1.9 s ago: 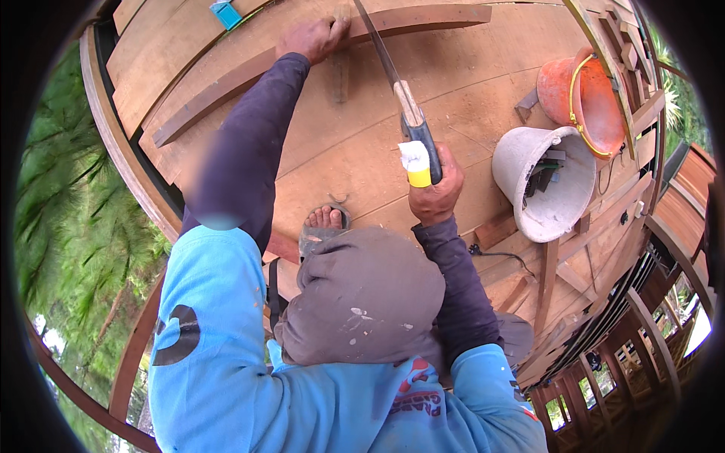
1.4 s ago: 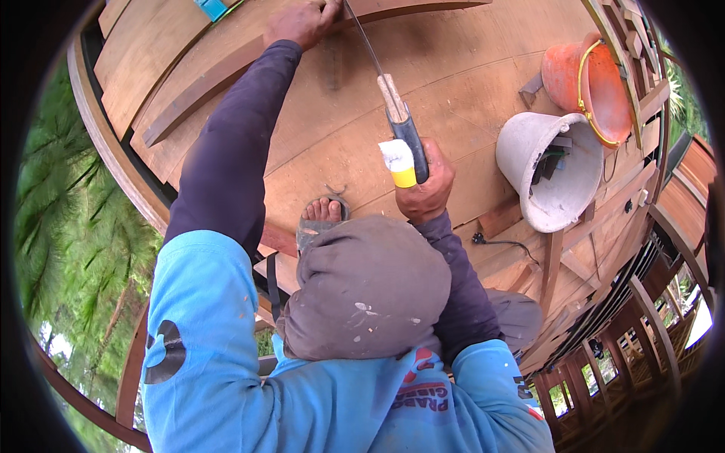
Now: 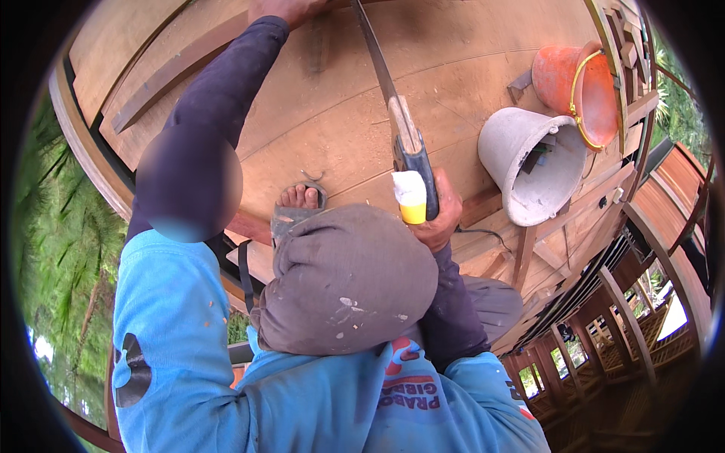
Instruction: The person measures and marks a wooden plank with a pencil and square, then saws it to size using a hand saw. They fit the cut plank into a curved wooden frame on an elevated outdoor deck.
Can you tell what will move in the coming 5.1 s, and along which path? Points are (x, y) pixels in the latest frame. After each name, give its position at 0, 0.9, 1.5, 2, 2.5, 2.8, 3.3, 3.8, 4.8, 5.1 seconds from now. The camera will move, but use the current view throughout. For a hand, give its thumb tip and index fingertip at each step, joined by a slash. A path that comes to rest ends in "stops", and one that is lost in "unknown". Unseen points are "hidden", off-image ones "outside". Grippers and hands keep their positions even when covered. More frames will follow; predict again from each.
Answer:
hand saw with black and yellow handle: (395, 104) (399, 114) (404, 126) (402, 123) (395, 113) (381, 63) (390, 76) (383, 58) (381, 27) (393, 121)
long reddish-brown wooden plank: (247, 25) (242, 27) (247, 25) (244, 24) (233, 26) (342, 8) (354, 6) (348, 5) (350, 3) outside
left hand: outside outside outside outside outside (327, 11)/outside (331, 6)/outside (330, 5)/outside (334, 9)/outside (323, 12)/outside
right hand: (393, 182)/(412, 177) (401, 192)/(417, 187) (408, 209)/(419, 205) (406, 205)/(420, 198) (397, 196)/(415, 190) (387, 136)/(400, 137) (397, 161)/(416, 154) (392, 145)/(411, 135) (391, 122)/(400, 107) (396, 206)/(407, 198)

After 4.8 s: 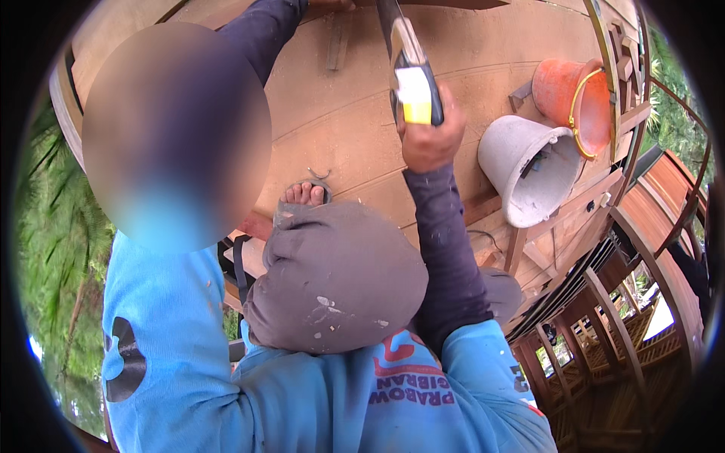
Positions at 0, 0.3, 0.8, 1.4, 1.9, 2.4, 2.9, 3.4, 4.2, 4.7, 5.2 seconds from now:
hand saw with black and yellow handle: (402, 32) (409, 122) (410, 117) (388, 14) (393, 6) (393, 5) (394, 9) (390, 1) (406, 125) (403, 122) (399, 113)
long reddish-brown wooden plank: (362, 2) outside outside outside outside outside (366, 1) outside outside outside outside
right hand: (406, 122)/(414, 109) (411, 201)/(420, 194) (412, 190)/(423, 184) (393, 96)/(407, 98) (396, 81)/(410, 84) (388, 77)/(403, 77) (393, 76)/(402, 67) (391, 75)/(399, 64) (406, 201)/(417, 188) (403, 182)/(413, 175) (403, 194)/(410, 183)

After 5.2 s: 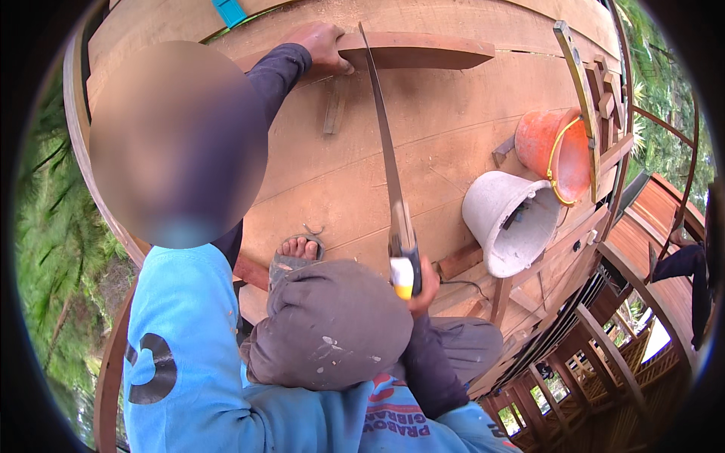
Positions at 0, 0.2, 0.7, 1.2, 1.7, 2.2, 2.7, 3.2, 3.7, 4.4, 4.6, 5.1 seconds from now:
hand saw with black and yellow handle: (394, 183) (391, 75) (391, 73) (389, 76) (387, 72) (390, 74) (388, 76) (386, 77) (387, 81) (392, 189) (386, 109) (390, 103)
long reddish-brown wooden plank: (347, 52) (360, 51) (359, 49) (366, 56) (366, 61) (363, 63) (361, 64) (360, 63) (451, 68) (360, 59) (359, 57) (366, 58)
right hand: (393, 260)/(400, 249) (383, 152)/(394, 154) (385, 151)/(393, 149) (379, 144)/(391, 146) (379, 134)/(388, 130) (379, 132)/(388, 133) (381, 139)/(388, 133) (379, 151)/(387, 145) (380, 139)/(387, 135) (388, 248)/(393, 234) (384, 184)/(391, 176) (383, 175)/(389, 168)

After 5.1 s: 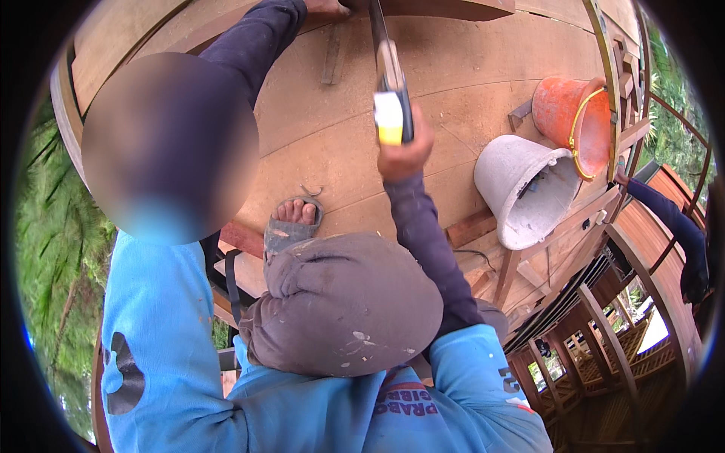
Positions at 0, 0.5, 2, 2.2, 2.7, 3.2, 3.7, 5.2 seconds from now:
hand saw with black and yellow handle: (385, 48) (376, 35) (376, 29) (379, 118) (382, 118) (383, 120) (378, 132) (380, 49)
long reddish-brown wooden plank: (356, 6) outside outside outside (336, 1) (339, 1) outside outside
left hand: (330, 5)/outside (331, 6)/outside (338, 10)/outside (328, 14)/outside (320, 8)/outside (320, 12)/outside (315, 11)/outside outside
right hand: (381, 128)/(388, 120) (381, 123)/(385, 116) (377, 115)/(384, 114) (378, 180)/(385, 173) (380, 181)/(385, 173) (380, 186)/(387, 175) (369, 193)/(381, 181) (352, 109)/(385, 70)

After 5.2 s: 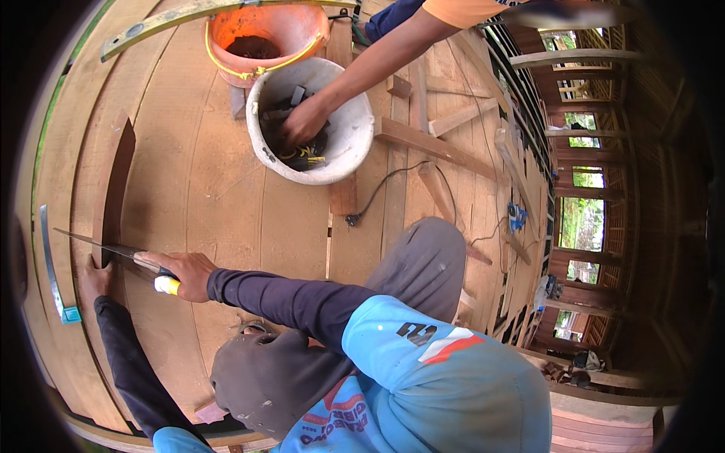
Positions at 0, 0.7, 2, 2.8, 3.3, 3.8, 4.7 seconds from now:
hand saw with black and yellow handle: (130, 255) (164, 267) (147, 258) (120, 251) (128, 247) (129, 243) (149, 248)
left hand: (107, 262)/(88, 252) (112, 259)/(99, 255) (114, 260)/(98, 253) (114, 254)/(98, 250) stops
right hand: (164, 288)/(146, 253) (211, 292)/(189, 271) (194, 283)/(174, 264) (165, 273)/(146, 254) (169, 266)/(152, 248) (169, 260)/(152, 243) (194, 265)/(174, 248)

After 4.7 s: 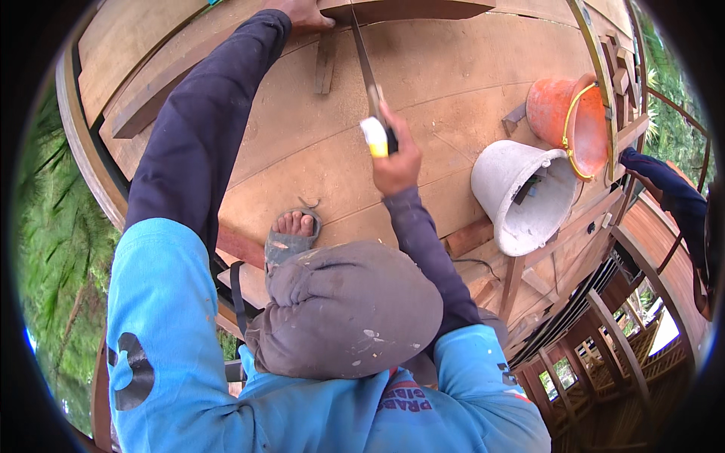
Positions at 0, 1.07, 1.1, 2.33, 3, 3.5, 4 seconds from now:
hand saw with black and yellow handle: (369, 79) (370, 62) (370, 70) (378, 119) (368, 67) (371, 85) (372, 112)
long reddish-brown wooden plank: (331, 10) (340, 21) (341, 22) (337, 14) (215, 42) (334, 16) (322, 2)
right hand: (374, 144)/(386, 114) (374, 122)/(382, 91) (375, 137)/(383, 107) (381, 179)/(391, 152) (367, 125)/(383, 96) (367, 144)/(382, 116) (374, 179)/(388, 153)

